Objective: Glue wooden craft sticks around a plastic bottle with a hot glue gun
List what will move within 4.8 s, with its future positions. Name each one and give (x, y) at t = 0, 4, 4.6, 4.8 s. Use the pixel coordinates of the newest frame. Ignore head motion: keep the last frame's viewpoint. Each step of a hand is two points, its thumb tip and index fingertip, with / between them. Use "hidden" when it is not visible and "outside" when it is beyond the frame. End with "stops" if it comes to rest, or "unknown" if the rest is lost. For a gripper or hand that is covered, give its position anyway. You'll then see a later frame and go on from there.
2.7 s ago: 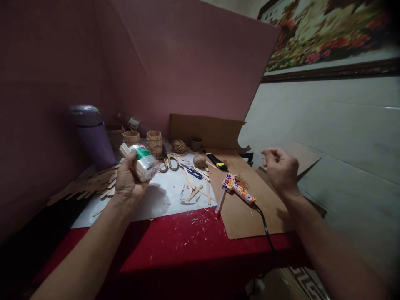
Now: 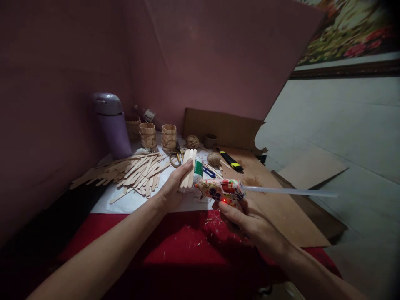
cut plastic bottle with green label and craft sticks: (193, 171) (202, 180) stops
floral hot glue gun: (225, 191) (237, 180) (240, 180) (241, 180)
left hand: (193, 161)/(202, 162) (205, 167)/(210, 175) stops
right hand: (217, 202)/(232, 220) (229, 187)/(237, 208) (231, 186)/(236, 204) (232, 186)/(236, 203)

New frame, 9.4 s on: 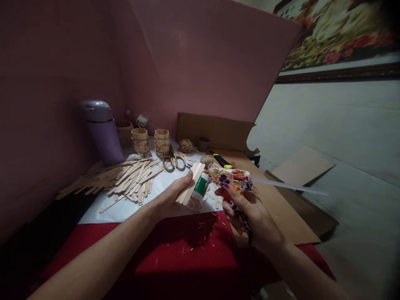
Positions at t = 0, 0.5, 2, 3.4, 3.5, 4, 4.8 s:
cut plastic bottle with green label and craft sticks: (195, 187) (177, 169) (177, 170) (191, 181) stops
floral hot glue gun: (233, 181) (251, 186) hidden (249, 195) stops
wooden craft stick: hidden hidden (202, 169) (200, 181) stops
left hand: (196, 170)/(205, 186) (173, 156)/(183, 163) (176, 158)/(185, 166) (198, 176)/(203, 176) (199, 176)/(203, 175) (199, 176)/(202, 176) (203, 184)/(200, 178)
right hand: (229, 188)/(231, 206) (247, 188)/(245, 191) (202, 169)/(205, 172) (206, 166)/(207, 163) (206, 166)/(207, 163) (206, 168)/(207, 162) (204, 169)/(205, 164)

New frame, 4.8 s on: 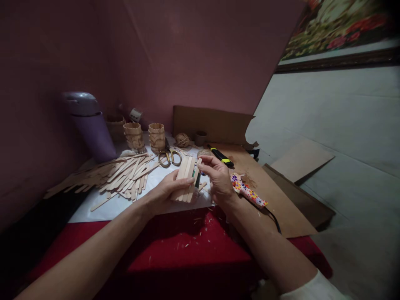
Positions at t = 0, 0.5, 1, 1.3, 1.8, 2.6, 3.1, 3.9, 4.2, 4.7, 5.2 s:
cut plastic bottle with green label and craft sticks: (188, 179) (189, 180) (179, 171) (178, 171) (179, 169) (175, 170) stops
wooden craft stick: (194, 179) (193, 180) (181, 170) (180, 168) (181, 168) (175, 167) (176, 165) hidden hidden hidden hidden
left hand: (197, 180)/(195, 174) (199, 182)/(197, 173) (187, 169)/(188, 168) (186, 167)/(187, 165) (187, 166)/(186, 163) (182, 165)/(184, 162) (181, 161)/(179, 158) (185, 175)/(171, 156) (184, 176)/(171, 156) (183, 177)/(173, 161) (184, 177)/(173, 161)
right hand: (198, 164)/(200, 158) (196, 164)/(197, 159) (196, 169)/(189, 166) (190, 177)/(180, 173) (194, 175)/(183, 167) (183, 185)/(180, 163) (179, 186)/(182, 160) (196, 163)/(193, 167) (195, 166)/(184, 153) (189, 170)/(177, 155) (193, 173)/(178, 156)

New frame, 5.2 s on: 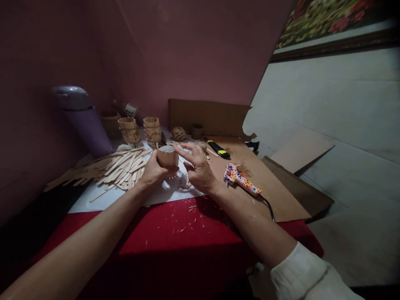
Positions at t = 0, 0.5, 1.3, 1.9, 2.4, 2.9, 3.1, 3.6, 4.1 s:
left hand: (179, 168)/(168, 153) (175, 160)/(166, 149) (173, 154)/(171, 152) (177, 157)/(176, 154) (174, 161)/(168, 149) (176, 167)/(165, 151) (177, 167)/(165, 151) (178, 168)/(164, 152) (175, 169)/(163, 152)
right hand: (187, 164)/(172, 147) (187, 163)/(172, 150) (185, 166)/(168, 162) (187, 163)/(171, 157) (190, 159)/(179, 150) (191, 157)/(185, 153) (190, 157)/(183, 153) (188, 158)/(181, 155) (187, 159)/(181, 156)

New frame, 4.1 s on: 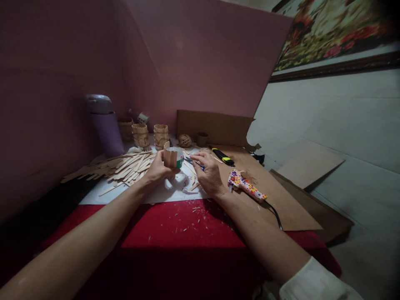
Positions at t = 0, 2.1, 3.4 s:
left hand: (181, 171)/(171, 155) (164, 165)/(167, 150) (175, 172)/(174, 159)

